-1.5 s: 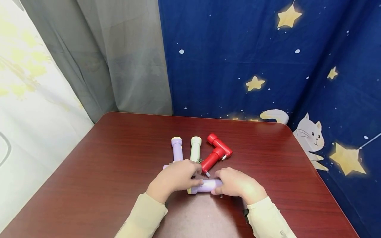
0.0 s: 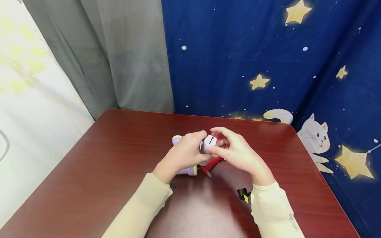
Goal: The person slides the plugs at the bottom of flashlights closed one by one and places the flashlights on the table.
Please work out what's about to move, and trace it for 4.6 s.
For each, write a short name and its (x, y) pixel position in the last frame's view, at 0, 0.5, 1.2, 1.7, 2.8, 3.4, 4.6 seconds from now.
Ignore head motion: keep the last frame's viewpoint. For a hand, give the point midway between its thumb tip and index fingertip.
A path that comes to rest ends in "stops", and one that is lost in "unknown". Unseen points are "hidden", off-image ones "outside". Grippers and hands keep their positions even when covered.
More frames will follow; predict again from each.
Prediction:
purple flashlight with yellow rim: (208, 145) (206, 140) (206, 139) (207, 139) (205, 134) (205, 133) (207, 137)
left hand: (207, 151) (203, 145) (203, 142) (202, 142) (200, 136) (201, 136) (204, 135)
right hand: (205, 140) (200, 140) (203, 134) stops

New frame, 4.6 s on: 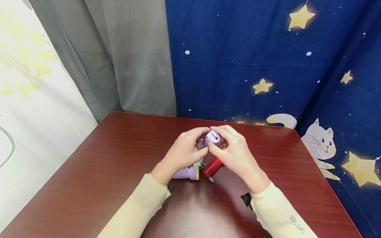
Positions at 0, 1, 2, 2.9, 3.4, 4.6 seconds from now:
purple flashlight with yellow rim: (210, 141) (197, 134) (166, 121) stops
red flashlight: (213, 167) (213, 167) (211, 169) (211, 171) (212, 172) (214, 148)
left hand: (207, 139) (196, 127) (162, 114) (161, 115) (161, 113) (178, 120)
right hand: (206, 137) (206, 138) (204, 164) (208, 173) (210, 170) (209, 151)

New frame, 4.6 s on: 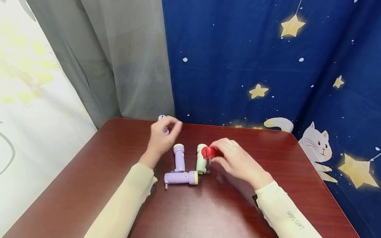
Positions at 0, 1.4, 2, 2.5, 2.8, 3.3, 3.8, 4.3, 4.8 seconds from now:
red flashlight: (213, 152) (214, 142) (218, 146) stops
left hand: (176, 124) (217, 145) (212, 146) (215, 145) (212, 141) stops
right hand: (207, 155) (213, 143) (217, 138) (217, 141) (215, 144) (216, 139) (217, 141) (219, 144) (216, 145)

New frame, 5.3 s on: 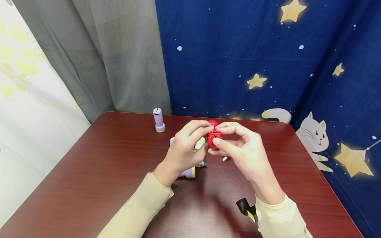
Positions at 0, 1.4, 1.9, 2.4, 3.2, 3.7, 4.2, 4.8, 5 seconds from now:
red flashlight: (214, 136) (204, 126) (196, 118) (183, 113) (182, 120) stops
red flashlight: (223, 154) (223, 154) (223, 154) (223, 154) (218, 141) stops
left hand: (208, 134) (205, 124) (201, 112) (182, 107) (181, 115) stops
right hand: (212, 138) (204, 122) (205, 121) (206, 141) (221, 148) (223, 155) stops

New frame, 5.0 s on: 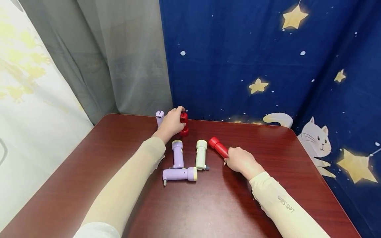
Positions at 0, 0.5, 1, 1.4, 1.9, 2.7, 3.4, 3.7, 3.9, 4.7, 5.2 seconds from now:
red flashlight: (220, 148) (221, 148) (231, 147) (224, 140) (218, 148) (213, 149) (215, 155) (215, 155) (216, 158) (214, 155) (215, 152)
left hand: (182, 117) (177, 115) (193, 125) (218, 142) (217, 150) (215, 152) (216, 154) (216, 154) (215, 155) (213, 153) (214, 149)
right hand: (225, 161) (226, 160) (231, 141) (226, 137) (217, 145) (214, 147) (214, 146) (214, 147) (213, 149) (214, 143) (212, 145)

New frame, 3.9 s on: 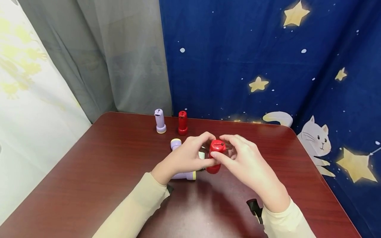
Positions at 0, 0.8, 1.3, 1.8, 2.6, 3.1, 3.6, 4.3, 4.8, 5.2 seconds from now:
red flashlight: (215, 156) (214, 153) (215, 149) (214, 140) (214, 140) (212, 141) (213, 141) stops
left hand: (214, 154) (213, 152) (214, 147) (213, 143) (212, 140) (209, 140) stops
right hand: (213, 147) (214, 141) (212, 143) (211, 141) (213, 136) (212, 138) (212, 137) (211, 138) (206, 139) (206, 137)

